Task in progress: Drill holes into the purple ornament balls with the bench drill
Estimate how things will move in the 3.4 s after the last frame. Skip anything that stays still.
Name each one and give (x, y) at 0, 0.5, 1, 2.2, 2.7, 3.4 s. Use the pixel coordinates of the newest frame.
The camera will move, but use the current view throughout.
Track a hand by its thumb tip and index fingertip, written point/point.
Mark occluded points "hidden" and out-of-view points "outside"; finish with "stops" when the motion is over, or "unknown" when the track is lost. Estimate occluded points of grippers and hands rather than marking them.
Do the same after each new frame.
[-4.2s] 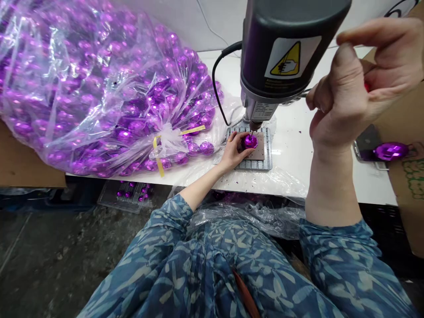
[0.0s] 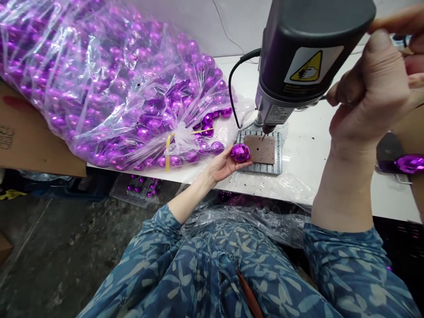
purple ornament ball: (240, 154) (244, 147) (254, 140) (259, 144) stops
drill feed lever with red knob: (329, 97) (330, 98) (330, 99) (330, 100) (330, 99) (325, 108)
left hand: (235, 144)/(243, 143) (246, 147)/(239, 141) (256, 146)/(250, 135) (265, 153)/(258, 137) (266, 154)/(262, 139) (266, 154)/(262, 140)
right hand: (377, 25)/(368, 24) (376, 24)/(368, 28) (379, 21)/(372, 29) (378, 21)/(370, 31) (371, 28)/(366, 34) (352, 85)/(349, 74)

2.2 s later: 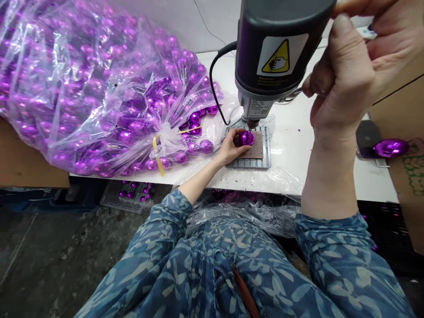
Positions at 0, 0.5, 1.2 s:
drill feed lever with red knob: (305, 89) (304, 88) (300, 98)
right hand: (341, 4)/(335, 16) (335, 12)/(331, 19) (322, 73)/(319, 62)

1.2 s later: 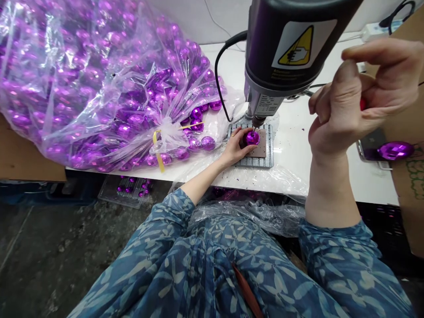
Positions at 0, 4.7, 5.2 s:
drill feed lever with red knob: (316, 95) hidden (320, 85)
left hand: (257, 147)/(253, 133) (251, 139)/(246, 126) (253, 148)/(252, 131)

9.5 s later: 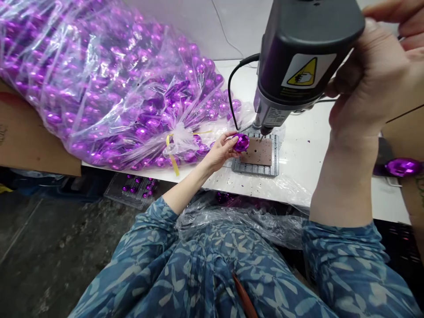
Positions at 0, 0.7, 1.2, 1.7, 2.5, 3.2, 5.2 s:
purple ornament ball: (240, 143) (254, 142) (258, 147) (259, 146) (259, 146) (259, 145) hidden
drill feed lever with red knob: (327, 95) (329, 96) (328, 97) (327, 99) (318, 114) (313, 118) hidden
left hand: (241, 137)/(239, 134) (256, 148)/(253, 135) (259, 158)/(259, 140) (263, 154)/(261, 140) (263, 154)/(259, 141) (263, 154)/(255, 143) (229, 131)/(230, 132)

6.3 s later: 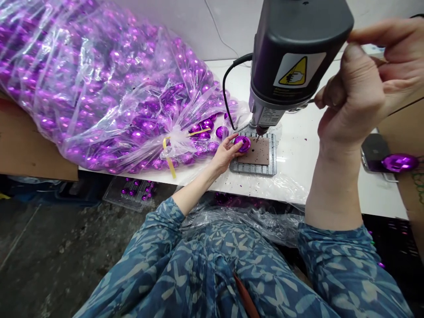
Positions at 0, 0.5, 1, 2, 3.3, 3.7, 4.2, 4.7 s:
purple ornament ball: (242, 144) (250, 141) (253, 144) (250, 142) (254, 146) stops
drill feed lever with red knob: (317, 100) (319, 100) (318, 100) (315, 102) (314, 106) (310, 113) (307, 116) (315, 101)
left hand: (242, 141)/(240, 135) (253, 145)/(249, 135) (257, 151)/(252, 137) (252, 145)/(248, 136) (259, 153)/(254, 140) stops
right hand: (348, 41)/(347, 42) (351, 42)/(352, 41) (351, 39)/(350, 42) (349, 41)/(344, 43) (336, 76)/(330, 72) (327, 102)/(326, 96) (314, 130)/(311, 125) (347, 40)/(349, 44)

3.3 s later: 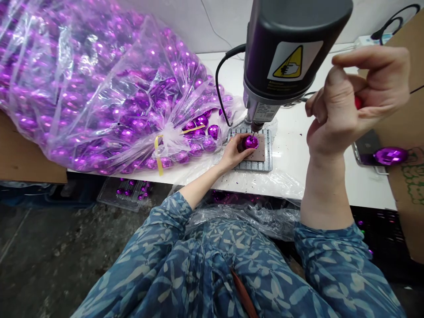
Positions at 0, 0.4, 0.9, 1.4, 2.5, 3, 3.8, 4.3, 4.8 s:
purple ornament ball: (213, 132) (213, 132) (213, 132) (213, 132) (213, 132) (214, 124) (231, 146) (241, 137) (247, 137)
drill feed lever with red knob: (310, 101) (307, 107) (302, 112) (312, 96) hidden (313, 87) (315, 91) stops
left hand: (255, 149)/(250, 137) (255, 149)/(250, 136) (256, 149)/(250, 137) (255, 149)/(251, 137) (230, 214)/(234, 205) (218, 129)/(218, 121) (230, 136)/(232, 137) (242, 140)/(238, 129) (248, 143)/(245, 131)
right hand: (333, 68)/(327, 64) (323, 96)/(322, 90) (310, 125)/(307, 120) (346, 27)/(347, 32) unknown

